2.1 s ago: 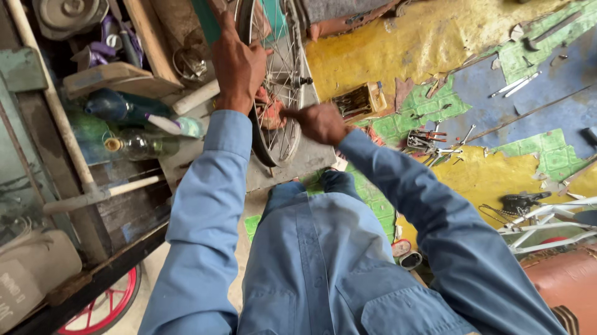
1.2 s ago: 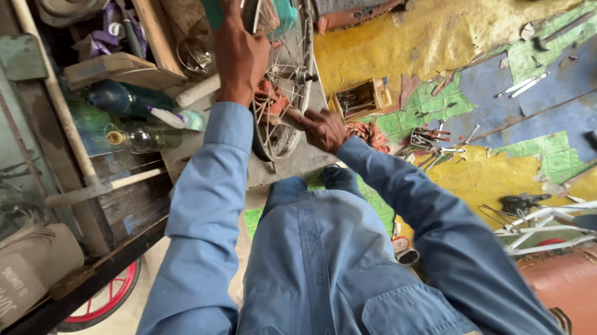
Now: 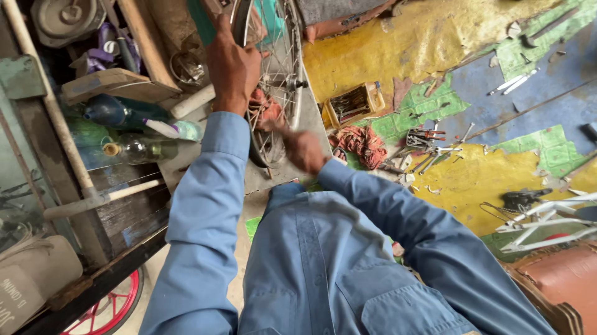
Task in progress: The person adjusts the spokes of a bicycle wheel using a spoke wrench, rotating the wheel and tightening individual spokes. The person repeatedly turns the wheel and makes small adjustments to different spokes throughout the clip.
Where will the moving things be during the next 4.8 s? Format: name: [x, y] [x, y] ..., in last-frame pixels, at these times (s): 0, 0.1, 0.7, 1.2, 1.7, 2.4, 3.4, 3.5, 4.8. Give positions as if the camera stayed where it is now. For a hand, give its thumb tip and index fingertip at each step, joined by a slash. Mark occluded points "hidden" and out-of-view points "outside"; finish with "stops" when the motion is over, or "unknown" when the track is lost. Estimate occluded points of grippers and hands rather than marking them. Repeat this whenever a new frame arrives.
spoked bicycle wheel: [269, 82] [269, 81] [272, 81] [274, 78] [274, 79] [272, 106] [271, 101] [271, 101] [276, 106]
left hand: [246, 40]/[223, 11] [245, 41]/[233, 17] [257, 43]/[238, 15] [254, 35]/[234, 8] [259, 40]/[234, 7] [275, 66]/[247, 48] [282, 56]/[261, 32] [284, 55]/[261, 30] [292, 47]/[275, 45]
right hand: [286, 142]/[269, 124] [284, 148]/[265, 132] [296, 109]/[293, 90] [298, 129]/[288, 111] [274, 140]/[268, 131] [285, 116]/[283, 109] [290, 127]/[280, 107] [295, 126]/[283, 106] [289, 106]/[264, 109]

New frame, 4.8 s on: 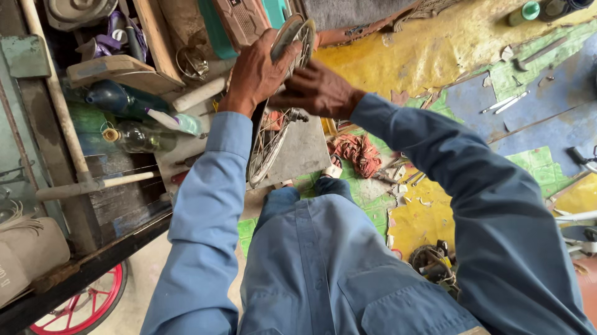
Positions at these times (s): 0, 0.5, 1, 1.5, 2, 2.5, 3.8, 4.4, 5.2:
left hand: [297, 47]/[281, 45] [300, 47]/[282, 45] [286, 40]/[282, 46] [288, 35]/[283, 41] [280, 42]/[280, 45] [278, 37]/[276, 45] [274, 36]/[278, 40] [281, 36]/[281, 42] [262, 27]/[270, 33]
right hand: [291, 105]/[267, 106] [296, 103]/[269, 112] [296, 107]/[272, 108] [296, 104]/[273, 109] [297, 109]/[275, 111] [289, 125]/[276, 111] [284, 141]/[268, 115] [280, 130]/[271, 110] [271, 131]/[260, 109]

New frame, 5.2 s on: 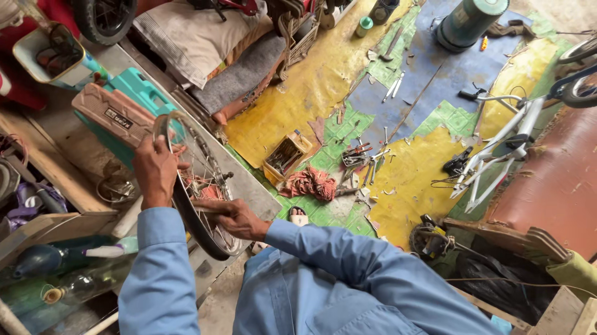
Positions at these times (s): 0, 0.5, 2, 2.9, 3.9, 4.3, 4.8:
left hand: [161, 134]/[171, 135] [163, 133]/[171, 137] [165, 127]/[175, 132] [190, 165]/[177, 155] [165, 155]/[148, 156] stops
right hand: [216, 210]/[195, 197] [212, 191]/[210, 195] [211, 203]/[197, 189] [233, 193]/[225, 191] [221, 223]/[200, 209] [219, 215]/[204, 199] [225, 216]/[201, 204]

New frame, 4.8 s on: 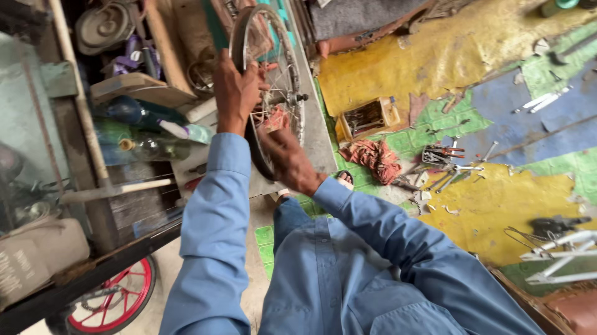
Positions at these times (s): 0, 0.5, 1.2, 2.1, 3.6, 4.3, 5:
spoked bicycle wheel: [269, 95] [268, 93] [268, 93] [275, 97] [270, 99] [270, 101] [254, 111]
left hand: [253, 59]/[238, 52] [251, 56]/[237, 51] [250, 53]/[222, 40] [265, 61]/[240, 46] [253, 66]/[236, 56] [254, 68]/[234, 54] [224, 95]/[211, 68]
right hand: [280, 148]/[265, 126] [280, 140]/[271, 119] [276, 138]/[268, 125] [304, 144]/[287, 128] [286, 152]/[272, 134] [299, 173]/[285, 158] [300, 147]/[300, 135]

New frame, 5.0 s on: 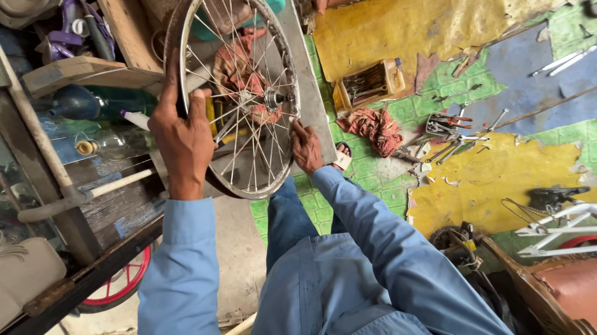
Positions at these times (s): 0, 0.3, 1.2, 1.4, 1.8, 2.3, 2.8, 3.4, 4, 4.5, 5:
spoked bicycle wheel: [238, 95] [236, 98] [231, 143] [239, 133] [294, 105] [307, 105] [306, 104] [310, 107] [308, 107] [309, 108] [304, 107]
left hand: [196, 87]/[174, 51] [193, 98]/[171, 67] [172, 158]/[167, 147] [189, 143]/[183, 127] [274, 96]/[269, 52] [300, 79]/[306, 15] [301, 58]/[303, 28] [312, 61]/[307, 35] [312, 60]/[308, 33] [309, 60]/[301, 36] [300, 58]/[291, 39]
right hand: [293, 128]/[293, 114] [299, 126]/[297, 113] [314, 149]/[313, 137] [312, 133]/[311, 118] [316, 135]/[315, 130] [313, 138]/[315, 139] [312, 136]/[311, 130] [309, 136]/[308, 132] [312, 135]/[311, 126] [308, 133]/[308, 127] [310, 130]/[309, 120]

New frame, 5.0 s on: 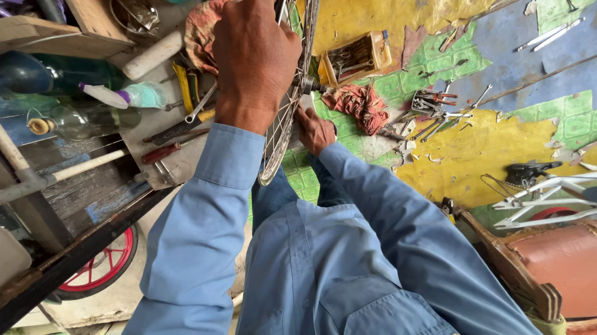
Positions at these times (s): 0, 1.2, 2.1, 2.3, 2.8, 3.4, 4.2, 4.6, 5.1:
spoked bicycle wheel: [285, 79] [285, 79] [286, 81] [286, 81] [280, 78] [279, 82] [269, 96] [268, 83] [277, 84]
left hand: [280, 23]/outside [283, 22]/outside [279, 21]/outside [278, 19]/outside [263, 20]/outside [263, 25]/outside [246, 65]/[241, 14] [243, 39]/[237, 1] [278, 26]/[269, 15]
right hand: [293, 107]/[292, 95] [291, 107]/[293, 99] [294, 111]/[293, 98] [293, 110]/[291, 99] [294, 118]/[290, 96] [293, 121]/[285, 111] [297, 127]/[287, 112] [294, 102]/[287, 93] [308, 106]/[300, 90]

